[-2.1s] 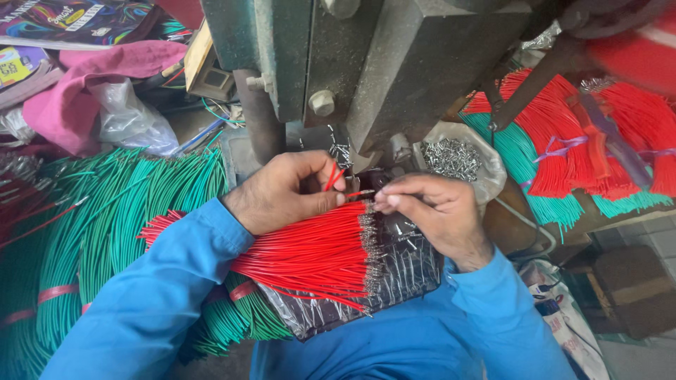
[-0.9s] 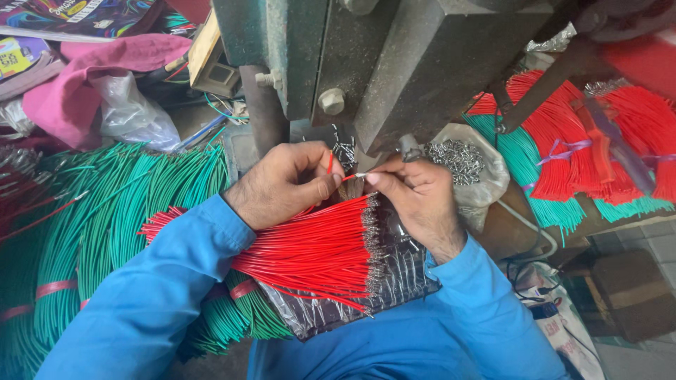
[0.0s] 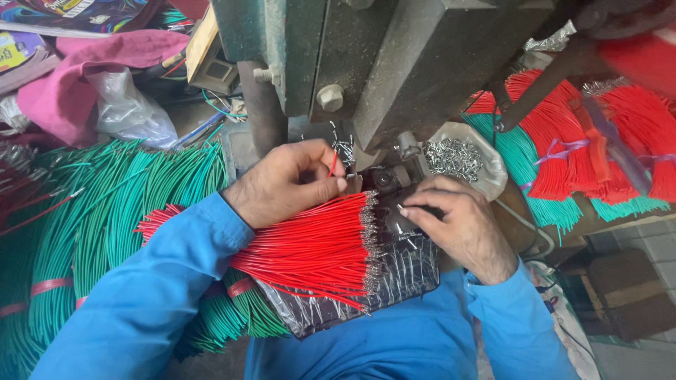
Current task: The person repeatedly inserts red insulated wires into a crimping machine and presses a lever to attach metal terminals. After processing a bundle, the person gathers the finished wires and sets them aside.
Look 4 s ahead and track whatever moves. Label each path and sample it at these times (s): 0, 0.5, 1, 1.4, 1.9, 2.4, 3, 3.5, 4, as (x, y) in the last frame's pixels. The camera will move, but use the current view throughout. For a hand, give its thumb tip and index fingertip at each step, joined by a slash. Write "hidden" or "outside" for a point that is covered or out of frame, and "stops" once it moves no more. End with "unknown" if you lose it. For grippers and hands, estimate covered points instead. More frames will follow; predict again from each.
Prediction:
red wire bundle with metal terminals: (287, 245) (287, 245) (287, 245) (287, 245) (287, 245) (265, 233) (211, 292) outside (513, 324)
single red wire: (334, 166) (339, 175) (341, 179) (340, 177) hidden hidden hidden hidden hidden
small metal terminal: (401, 208) (386, 174) (357, 175) (355, 172) hidden hidden hidden hidden hidden
left hand: (341, 186)/(337, 183) (336, 176)/(334, 180) (338, 178)/(335, 185) (334, 177)/(331, 183) (336, 206)/(333, 196) (192, 253)/(226, 194) (176, 275)/(177, 263) (116, 375)/(99, 361) (440, 307)/(466, 276)
right hand: (409, 209)/(407, 198) (397, 177)/(394, 169) (367, 178)/(365, 176) (363, 175)/(361, 172) (396, 200)/(392, 193) (382, 196)/(379, 188) (391, 184)/(388, 176) (418, 181)/(417, 174) (473, 354)/(465, 275)

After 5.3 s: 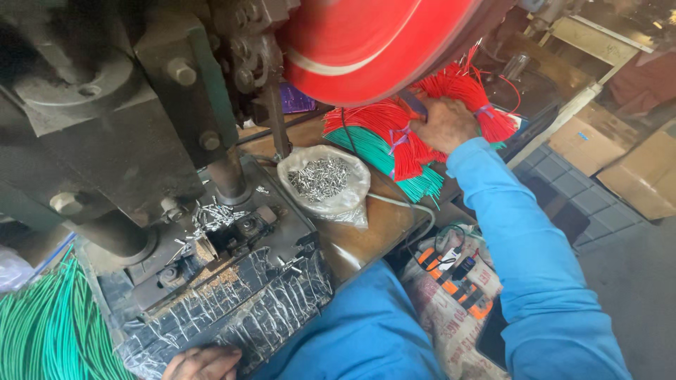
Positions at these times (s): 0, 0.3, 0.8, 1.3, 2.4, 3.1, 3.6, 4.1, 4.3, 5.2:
red and blue wire stripper: (415, 106) (425, 100) (367, 152) (364, 169) (370, 184) stops
red wire bundle with purple tie: hidden hidden (448, 129) (448, 129) (440, 118) (467, 97) (395, 269) outside outside outside
left hand: (233, 360)/(235, 354) (237, 363)/(238, 358) (238, 361)/(239, 360) (240, 366)/(239, 362) (237, 367)/(240, 360) (238, 366)/(237, 359) outside/(259, 370) outside/(315, 375) outside outside
right hand: (410, 125)/(420, 105) (421, 106)/(434, 84) (371, 155)/(375, 137) (378, 182)/(378, 159) (413, 118)/(433, 93) (465, 45)/(495, 22) (392, 297)/(380, 287) outside outside outside

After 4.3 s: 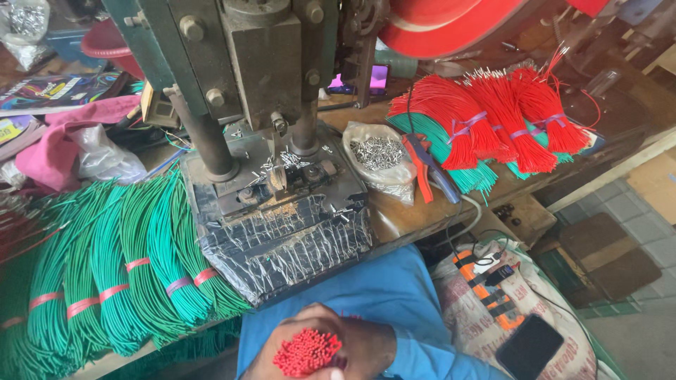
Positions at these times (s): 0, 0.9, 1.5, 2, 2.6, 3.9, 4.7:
red and blue wire stripper: (427, 167) (427, 167) (427, 167) (427, 167) (427, 167) (433, 162) (385, 226)
red wire bundle with purple tie: (308, 353) (313, 345) (305, 347) (298, 355) (297, 341) (301, 314) (316, 293)
left hand: (340, 372)/(338, 349) (324, 339)/(323, 323) (321, 346)/(315, 335) (309, 360)/(306, 347) (296, 348)/(307, 307) (327, 316)/(320, 297) (350, 296)/(341, 276)
right hand: outside/(300, 347) outside/(299, 359) outside/(308, 373) outside/(292, 374) (313, 378)/(301, 362) (439, 172)/(454, 153) (397, 277)/(383, 228)

